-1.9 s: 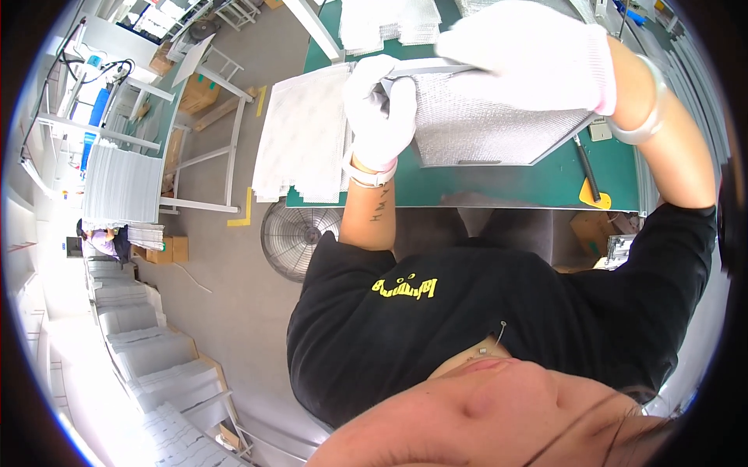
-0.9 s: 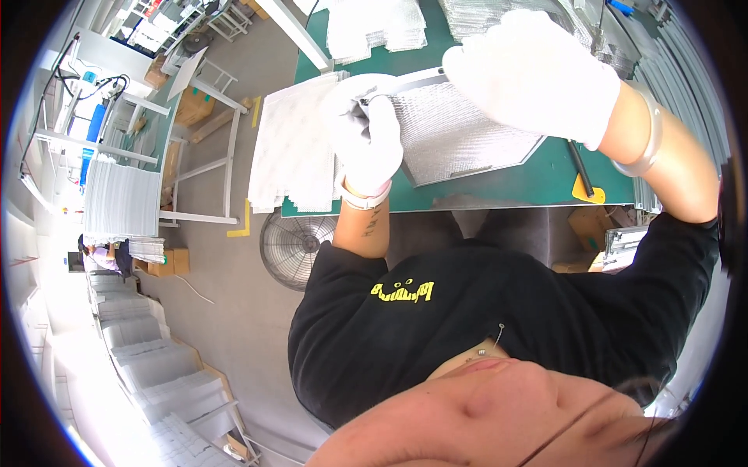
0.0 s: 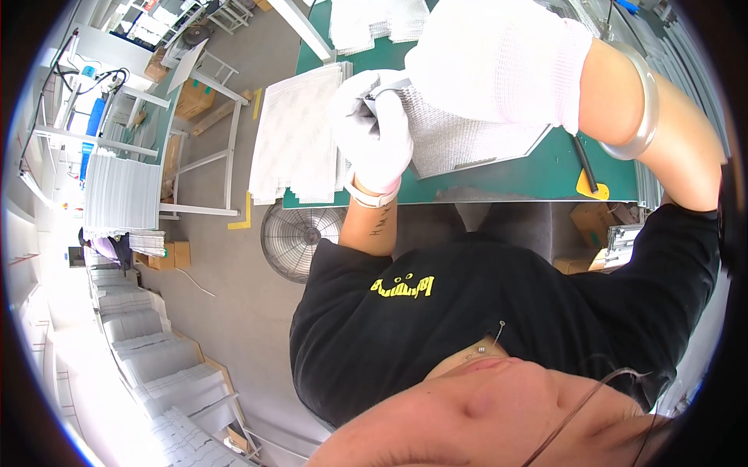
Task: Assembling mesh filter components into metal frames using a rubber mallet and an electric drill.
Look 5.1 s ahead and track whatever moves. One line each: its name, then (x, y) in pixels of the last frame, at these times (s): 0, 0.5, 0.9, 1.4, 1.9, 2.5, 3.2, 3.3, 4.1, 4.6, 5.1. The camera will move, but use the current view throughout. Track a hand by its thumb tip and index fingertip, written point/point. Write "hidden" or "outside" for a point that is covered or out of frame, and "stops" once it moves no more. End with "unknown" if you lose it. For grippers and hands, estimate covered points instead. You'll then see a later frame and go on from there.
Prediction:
metal-framed mesh filter: (462, 131) (458, 136) (472, 98) (479, 190) (473, 195) (478, 212) (483, 213) (484, 212) (484, 210) (482, 211) (483, 204)
yellow plastic scraper: (590, 187) (590, 187) (590, 187) (590, 187) (590, 190) (463, 138) (459, 140) (459, 140) (438, 137) (421, 134) (503, 126)
left hand: (386, 90)/(373, 74) (387, 97)/(378, 82) (370, 75)/(348, 48) (423, 112)/(422, 102) (405, 116)/(418, 116) (410, 119)/(426, 121) (410, 126)/(427, 124) (411, 126)/(428, 124) (410, 128)/(426, 122) (408, 130)/(425, 126) (417, 129)/(427, 122)
right hand: (439, 77)/(460, 48) (424, 89)/(402, 72) (588, 48)/(589, 8) (606, 165)/(596, 145) (592, 201)/(591, 180) (458, 154)/(462, 143) (453, 149)/(459, 141) (455, 151)/(463, 145) (435, 156)/(442, 147) (424, 140)/(428, 137) (517, 145)/(519, 130)

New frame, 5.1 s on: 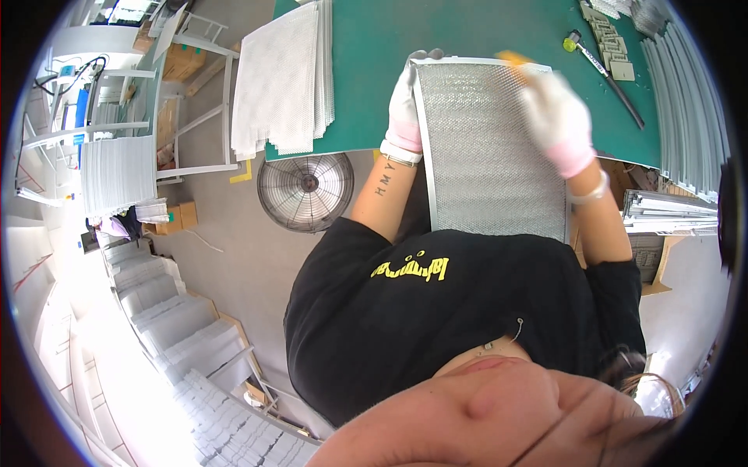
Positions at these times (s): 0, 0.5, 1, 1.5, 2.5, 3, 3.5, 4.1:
metal-framed mesh filter: (491, 152) (491, 130) (511, 124) (494, 81) (490, 37) (466, 24) (462, 27) (457, 20)
yellow plastic scraper: (515, 63) (568, 81) (608, 100) (638, 119) stops
rubber mallet with black handle: (604, 74) (604, 74) (615, 71) (626, 99) (628, 129) (691, 128) hidden (700, 104)
left hand: (414, 64)/(425, 57) (406, 43)/(407, 34) (425, 33)/(423, 21) outside (569, 43)/(572, 31) (591, 53)/(585, 29) (599, 49)/(601, 13) (604, 49)/(602, 4)
right hand: (533, 88)/(534, 71) (626, 104)/(634, 92) (617, 99)/(621, 87) (613, 130)/(607, 116) (578, 157)/(603, 129) (652, 150)/(671, 127) unknown

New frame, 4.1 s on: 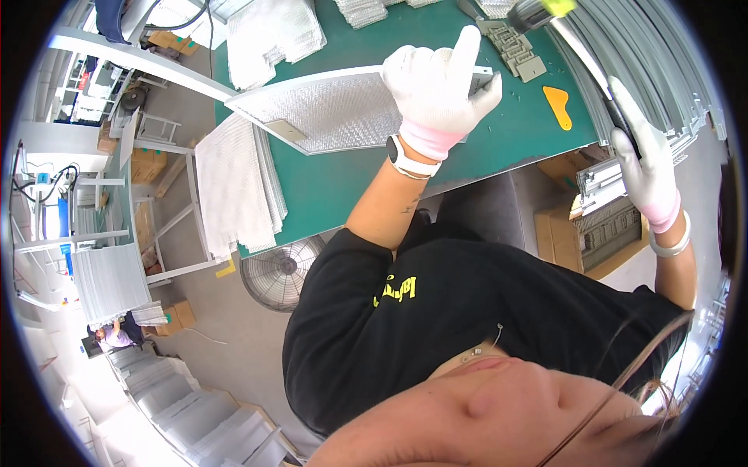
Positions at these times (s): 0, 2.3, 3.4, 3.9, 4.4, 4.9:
metal-framed mesh filter: (351, 110) (348, 109) hidden (379, 163) (389, 177) (465, 215)
rubber mallet with black handle: (596, 74) (515, 111) stops
electric drill with gray feeder attachment: hidden hidden (378, 78) (396, 68) (416, 59) (416, 110)
left hand: (490, 71)/(471, 32) (497, 72)/(487, 72) (488, 87)/(477, 79) (449, 229)/(435, 225) (327, 150)/(301, 137) (452, 199)/(442, 177)

